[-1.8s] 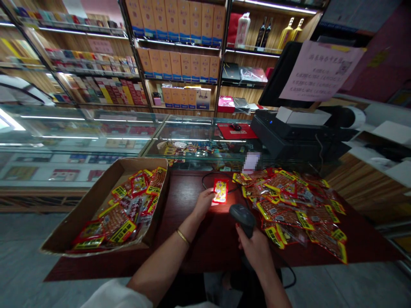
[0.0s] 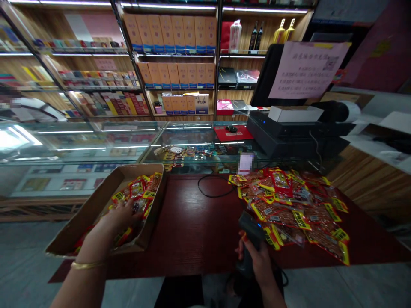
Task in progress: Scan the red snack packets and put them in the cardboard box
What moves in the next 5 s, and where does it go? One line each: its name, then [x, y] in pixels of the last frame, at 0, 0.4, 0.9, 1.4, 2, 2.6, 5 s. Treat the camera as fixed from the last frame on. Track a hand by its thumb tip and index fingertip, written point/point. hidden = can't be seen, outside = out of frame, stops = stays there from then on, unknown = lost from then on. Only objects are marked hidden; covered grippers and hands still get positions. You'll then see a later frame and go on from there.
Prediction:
black handheld barcode scanner: [252, 231] [252, 231] [252, 230] [246, 228] [248, 228] [252, 228] [267, 239]
silver and dark red snack packet: [138, 206] [140, 208] [208, 195] [213, 196] [217, 198] [216, 202] hidden
right hand: [244, 236]/[240, 234] [245, 236]/[241, 234] [245, 235]/[241, 234] [238, 234]/[236, 235] [242, 238]/[247, 244] [245, 240]/[249, 246] [255, 248]/[254, 248]

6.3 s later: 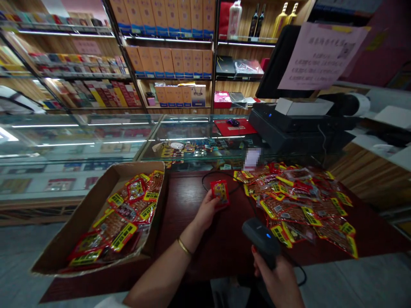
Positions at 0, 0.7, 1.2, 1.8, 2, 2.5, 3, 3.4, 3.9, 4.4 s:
black handheld barcode scanner: [260, 237] [262, 238] [261, 237] [260, 237] [256, 231] [252, 229] [247, 223] [262, 227] [271, 234] [280, 237]
small red snack packet: [220, 193] [220, 194] [220, 193] [220, 194] [223, 196] [223, 197] [224, 195] [225, 196] [279, 182] hidden
left hand: [223, 197]/[220, 189] [221, 196]/[219, 189] [222, 197]/[220, 189] [221, 197]/[219, 190] [225, 198]/[224, 191] [225, 199]/[225, 192] [226, 199]/[225, 190] [226, 199]/[225, 193] [272, 192]/[279, 190] [278, 213]/[286, 211]
right hand: [252, 250]/[255, 265] [255, 251]/[256, 264] [255, 248]/[258, 262] [254, 249]/[256, 261] [251, 241]/[252, 252] [248, 237]/[248, 246] [243, 230]/[244, 239] [258, 234]/[249, 233] [268, 243]/[257, 238] [273, 244]/[264, 239]

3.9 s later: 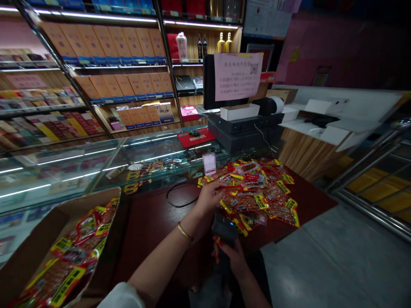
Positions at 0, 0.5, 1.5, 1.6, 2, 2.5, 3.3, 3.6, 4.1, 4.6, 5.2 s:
black handheld barcode scanner: [225, 231] [233, 231] hidden hidden hidden [227, 228] [223, 231] [220, 229] [213, 238] [215, 240] [207, 233]
pink-edged clear snack packet: hidden [245, 203] [248, 227] stops
long red snack packet with yellow ends: hidden hidden hidden hidden [95, 224] [131, 224] [185, 223] [183, 223] [178, 228] [179, 229] hidden
left hand: [224, 191]/[229, 188] [231, 210]/[238, 205] [70, 247]/[78, 238] [78, 254]/[81, 247] [108, 221]/[105, 218] unknown

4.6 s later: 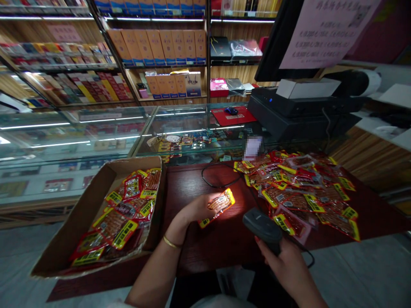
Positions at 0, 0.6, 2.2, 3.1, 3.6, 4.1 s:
black handheld barcode scanner: [262, 228] [251, 220] [265, 235] hidden hidden [264, 231]
long red snack packet with yellow ends: [218, 207] hidden [336, 207] hidden hidden hidden
long red snack packet with yellow ends: [151, 183] [151, 183] [151, 183] [151, 183] [152, 179] [183, 168]
right hand: [258, 239]/[258, 239] [248, 228]/[247, 232] [265, 252]/[255, 240] unknown

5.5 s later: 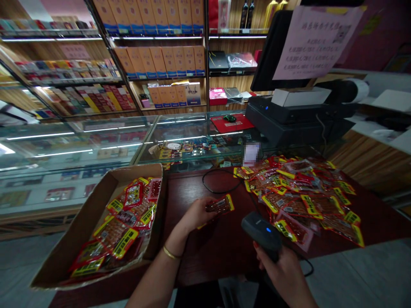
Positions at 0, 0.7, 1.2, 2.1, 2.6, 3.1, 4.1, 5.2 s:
black handheld barcode scanner: [261, 233] [256, 231] [261, 232] [267, 238] hidden hidden [260, 235] [270, 230]
small red snack packet: [133, 195] [133, 195] [133, 195] [133, 195] [132, 194] [170, 178] [217, 192] [260, 171]
left hand: [216, 215]/[220, 206] [216, 217]/[220, 208] [218, 207]/[225, 198] [214, 191]/[218, 183] [140, 196]/[131, 194] [166, 181]/[172, 174] [221, 193]/[218, 185] [257, 176]/[258, 166]
right hand: [255, 245]/[258, 256] [251, 242]/[256, 258] [255, 240]/[250, 247] [261, 251]/[255, 252] unknown

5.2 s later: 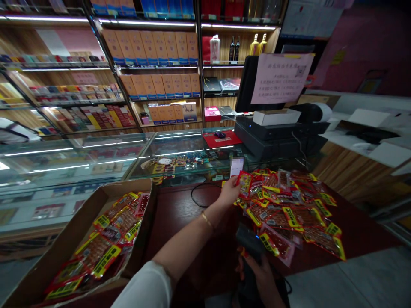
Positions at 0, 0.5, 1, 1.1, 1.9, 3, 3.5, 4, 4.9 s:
black handheld barcode scanner: [250, 243] [251, 244] [246, 241] [245, 241] [250, 241] [240, 242] [234, 254] [228, 253] [250, 251]
long red snack packet with yellow ends: hidden hidden hidden hidden [116, 219] [203, 212] [202, 217] [203, 218] [270, 180]
left hand: [240, 189]/[241, 180] [177, 206]/[177, 187] [132, 228]/[133, 214] [130, 228]/[133, 214] [122, 223]/[127, 216] [204, 213]/[208, 205] [202, 220]/[207, 216] [203, 220]/[210, 214] [263, 185]/[268, 173]
right hand: [244, 250]/[239, 252] [244, 254]/[239, 253] [238, 249]/[237, 249] [239, 250]/[238, 249] [241, 251]/[240, 251] [231, 251]/[232, 262] [231, 270]/[231, 266] [227, 268]/[227, 267] [242, 260]/[237, 260]

